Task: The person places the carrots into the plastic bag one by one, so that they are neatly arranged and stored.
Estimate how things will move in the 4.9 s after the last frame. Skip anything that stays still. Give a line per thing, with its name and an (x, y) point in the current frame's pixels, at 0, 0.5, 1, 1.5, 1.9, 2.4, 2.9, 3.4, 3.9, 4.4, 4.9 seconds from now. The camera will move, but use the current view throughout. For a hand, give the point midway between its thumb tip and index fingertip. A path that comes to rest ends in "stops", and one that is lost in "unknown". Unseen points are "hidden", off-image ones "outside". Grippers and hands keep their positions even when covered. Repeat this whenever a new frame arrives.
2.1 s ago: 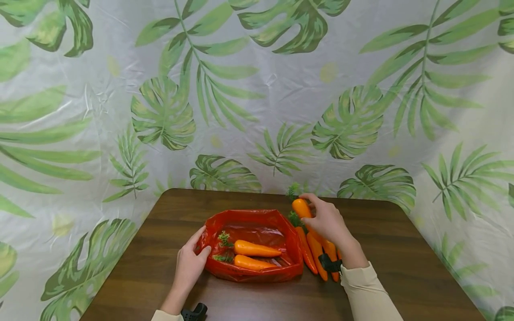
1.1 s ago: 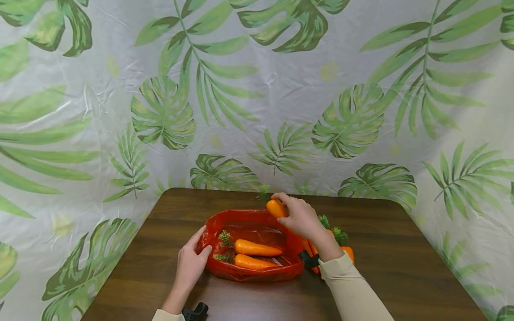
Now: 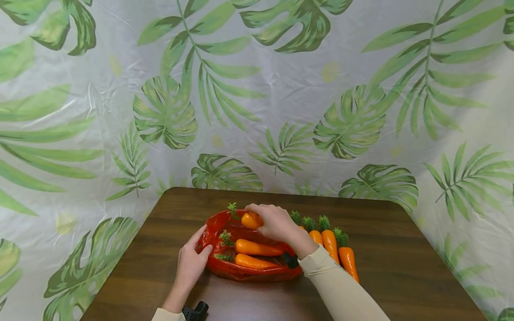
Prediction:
orange carrot with green top: (259, 223) (253, 231) (252, 235) stops
right hand: (254, 219) (250, 226) (249, 232) (249, 233) (248, 231) (253, 224) (263, 218) (279, 216) (299, 219) (317, 230) (335, 237)

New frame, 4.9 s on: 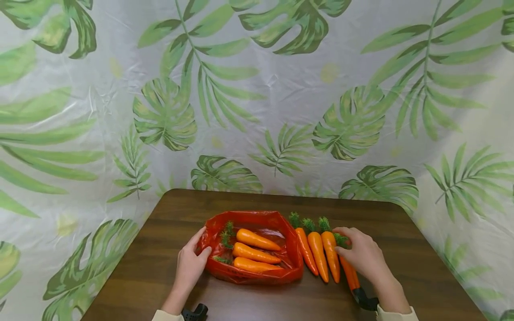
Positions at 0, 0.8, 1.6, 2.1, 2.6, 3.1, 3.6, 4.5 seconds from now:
orange carrot with green top: (349, 270) (351, 270) (357, 269) (357, 268) (355, 263) (348, 256) (336, 246) (310, 221)
right hand: (335, 239) (344, 252) (348, 252) (348, 250) (344, 245) (338, 236) (326, 227) (300, 210)

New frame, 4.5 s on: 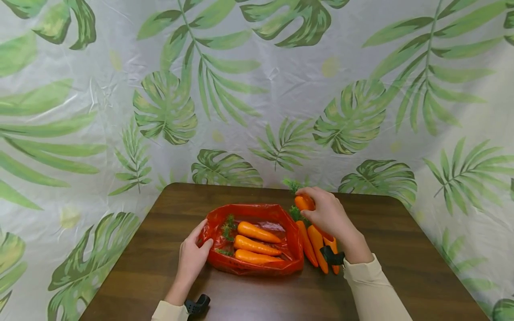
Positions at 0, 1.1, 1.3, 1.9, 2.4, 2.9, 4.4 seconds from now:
orange carrot with green top: (312, 214) (280, 199) (274, 199) (262, 213) (259, 220) stops
right hand: (300, 203) (270, 196) (265, 198) (254, 213) (252, 219) stops

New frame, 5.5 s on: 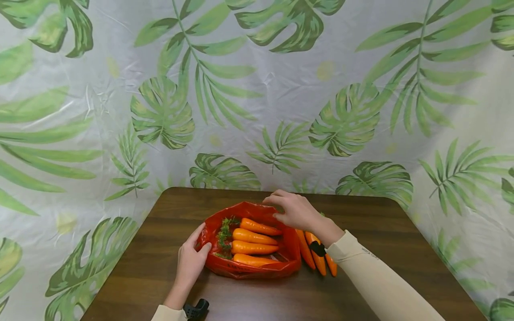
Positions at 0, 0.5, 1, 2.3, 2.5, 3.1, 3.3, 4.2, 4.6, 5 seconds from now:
orange carrot with green top: (331, 261) (331, 261) (331, 261) (331, 261) (327, 246) (328, 244) (328, 243) (330, 241) (330, 237) (328, 232)
right hand: (272, 210) (289, 211) (304, 214) (327, 230) (327, 232) (325, 233) (325, 232) (328, 230) (330, 225) (329, 220)

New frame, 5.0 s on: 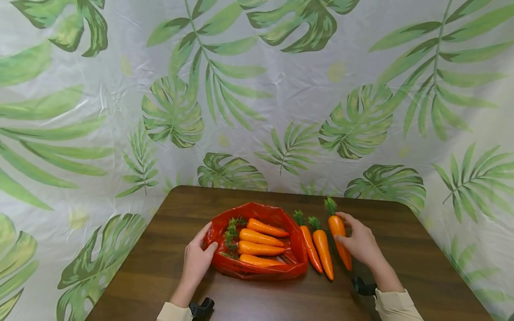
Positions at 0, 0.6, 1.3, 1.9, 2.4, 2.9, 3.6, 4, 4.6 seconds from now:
orange carrot with green top: (341, 238) (333, 230) (320, 222) (301, 219) (284, 216) (268, 221) (265, 228) stops
right hand: (337, 223) (331, 216) (318, 210) (299, 208) (278, 209) (264, 217) (261, 224) stops

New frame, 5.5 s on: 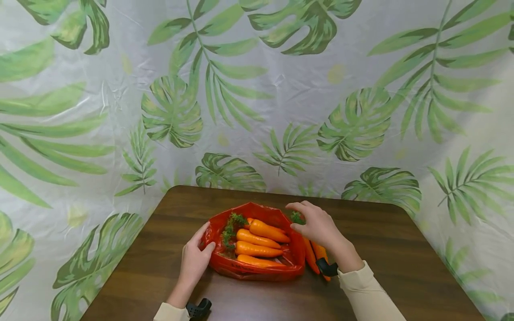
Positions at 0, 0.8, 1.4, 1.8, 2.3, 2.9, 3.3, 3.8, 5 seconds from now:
orange carrot with green top: (320, 253) (320, 253) (320, 253) (325, 249) (326, 247) (326, 247) (329, 250) (328, 249) (331, 238)
right hand: (291, 217) (314, 225) (319, 234) (318, 237) (317, 237) (317, 238) (319, 237) (320, 235) (318, 222)

